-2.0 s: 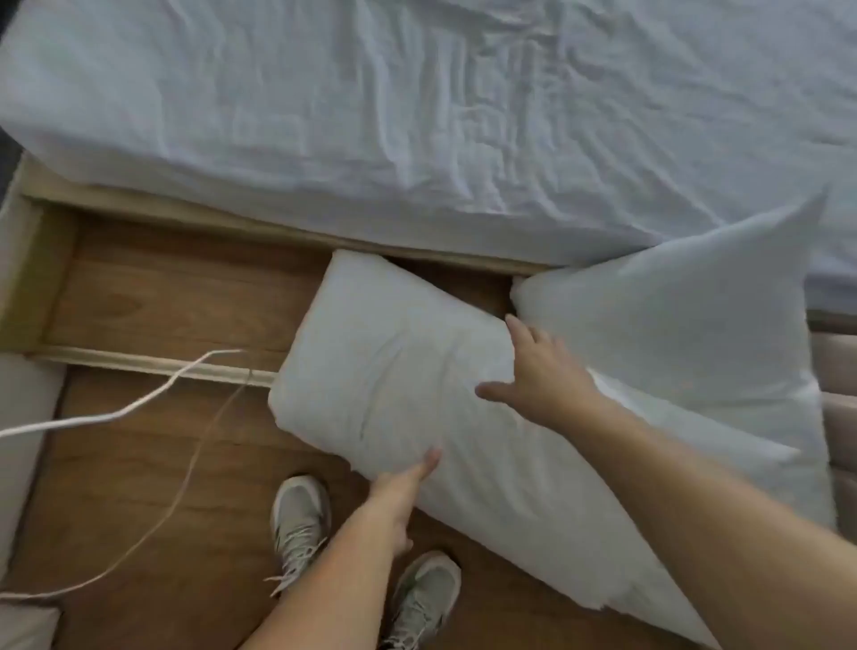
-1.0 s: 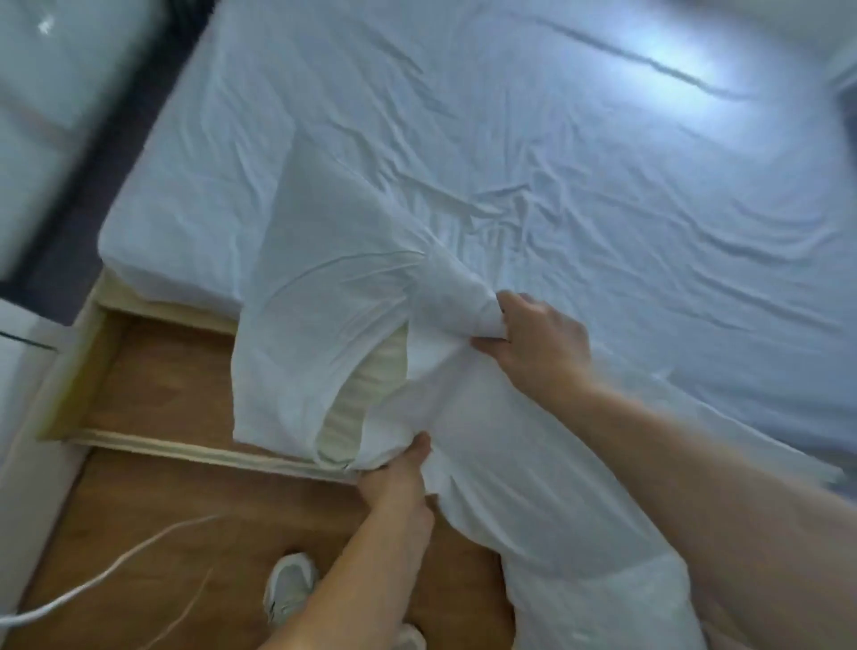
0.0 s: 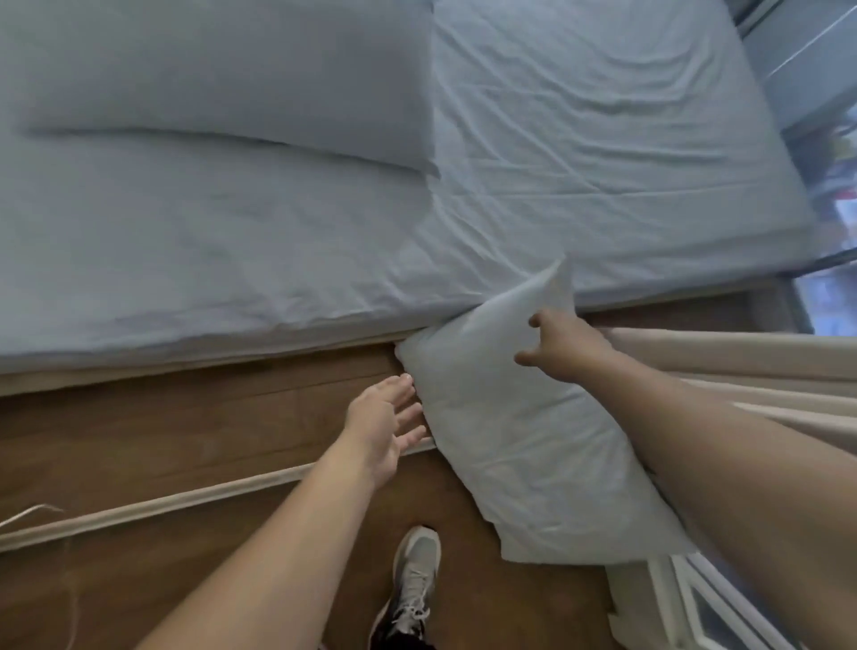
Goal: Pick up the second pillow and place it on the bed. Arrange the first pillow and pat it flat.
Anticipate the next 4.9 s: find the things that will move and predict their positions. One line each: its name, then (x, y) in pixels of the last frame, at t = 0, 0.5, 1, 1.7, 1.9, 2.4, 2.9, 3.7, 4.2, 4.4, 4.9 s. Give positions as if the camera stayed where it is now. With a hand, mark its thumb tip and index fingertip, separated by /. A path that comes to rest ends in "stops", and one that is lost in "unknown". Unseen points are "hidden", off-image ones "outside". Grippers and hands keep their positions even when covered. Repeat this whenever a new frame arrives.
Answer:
white pillow: (228, 70) (228, 70) (228, 70) (228, 70) (228, 70) (228, 70) (228, 70) (228, 70) (228, 70) (255, 38) outside
white pillow: (536, 429) (516, 405) (547, 400) outside outside (323, 7) (314, 25) outside outside stops
left hand: (412, 383)/(410, 380) (498, 441)/(474, 440) (514, 443)/(498, 446) outside outside outside outside outside outside outside outside
right hand: (508, 355)/(530, 326) (547, 424)/(587, 392) (614, 387)/(630, 374) outside outside outside outside outside outside outside outside

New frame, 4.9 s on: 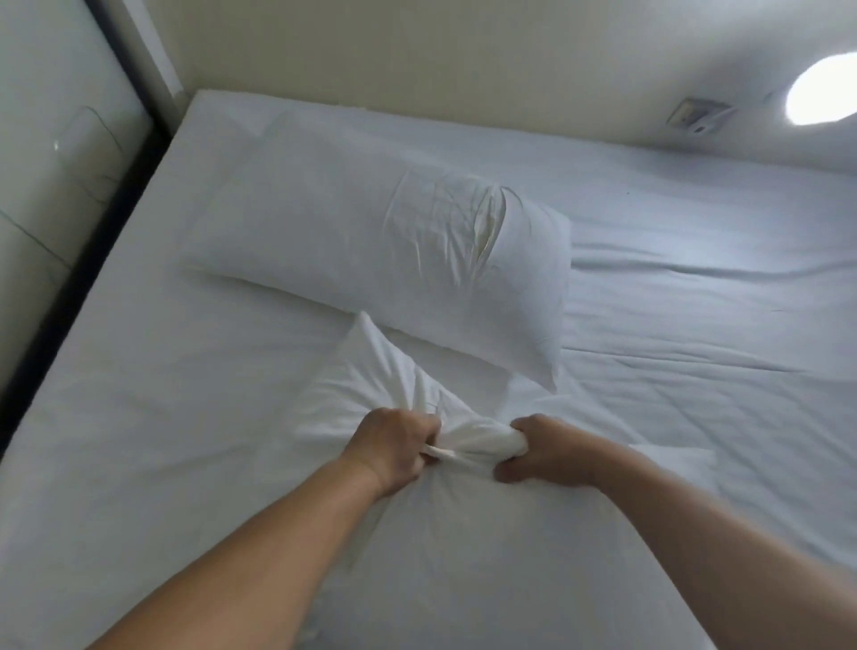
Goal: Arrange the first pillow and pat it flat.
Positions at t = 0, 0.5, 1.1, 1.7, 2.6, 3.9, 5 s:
white pillow: (482, 529) (634, 374) (322, 261) stops
white pillow: (395, 241) (395, 241) (371, 248) (342, 253) (331, 287) (294, 270) (259, 231)
left hand: (437, 450)/(426, 444) (509, 313)/(517, 274) (299, 272)/(299, 196) (287, 288)/(279, 280) (234, 272)/(200, 269) (210, 251)/(148, 236) (148, 247)/(126, 257)
right hand: (497, 480)/(515, 462) (660, 336)/(666, 303) (356, 269)/(371, 196) (356, 250)/(354, 252) (347, 243)/(418, 250) (351, 248)/(382, 271) (309, 220)/(340, 242)

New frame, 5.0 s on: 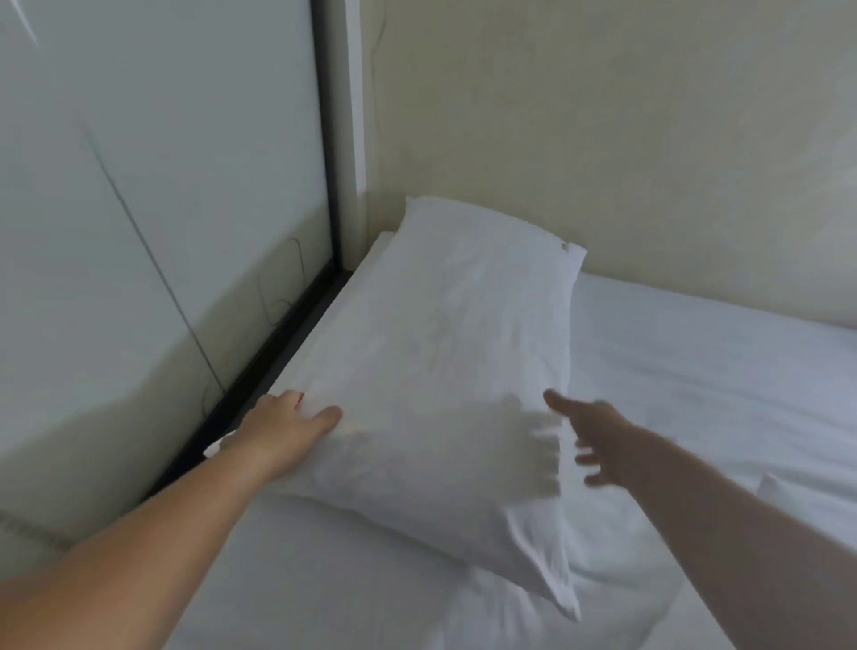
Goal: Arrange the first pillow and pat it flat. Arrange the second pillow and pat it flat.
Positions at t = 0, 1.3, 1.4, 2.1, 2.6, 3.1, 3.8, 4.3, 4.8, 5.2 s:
white pillow: (797, 516) (797, 516) (797, 516) (797, 516) outside hidden outside outside outside outside
white pillow: (435, 382) (435, 406) (434, 413) (442, 405) stops
left hand: (345, 406)/(303, 404) (355, 556)/(341, 482) (301, 564)/(275, 511) outside outside unknown
right hand: (538, 396)/(561, 424) (485, 601)/(518, 535) (551, 648)/(579, 593) outside outside unknown

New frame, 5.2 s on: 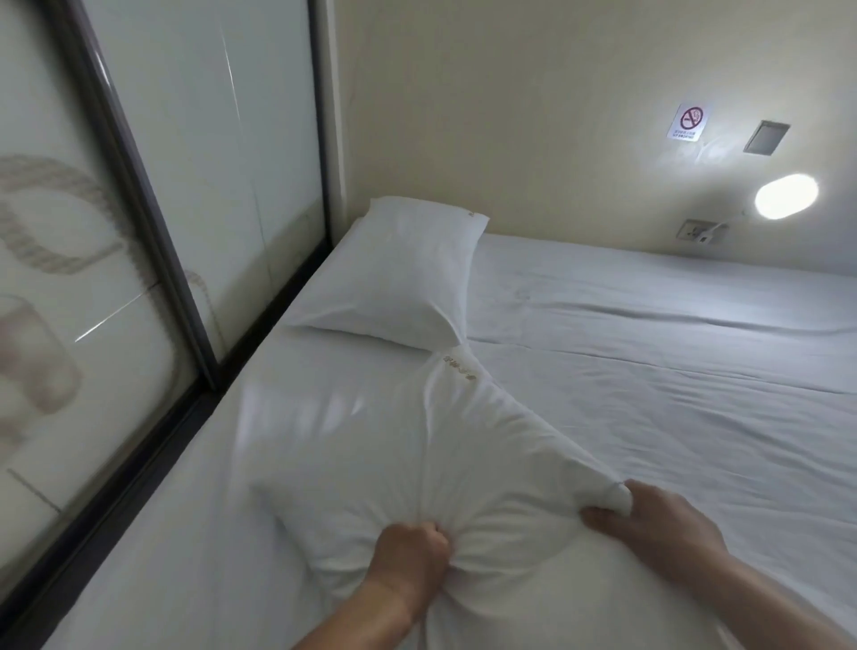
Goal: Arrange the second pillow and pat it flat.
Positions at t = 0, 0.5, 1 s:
white pillow: (489, 536) (354, 488) (305, 554)
left hand: (423, 602)/(414, 572) (299, 376)/(298, 373) (257, 469)/(186, 480)
right hand: (582, 510)/(612, 512) (466, 443)/(484, 490) (387, 468)/(412, 484)

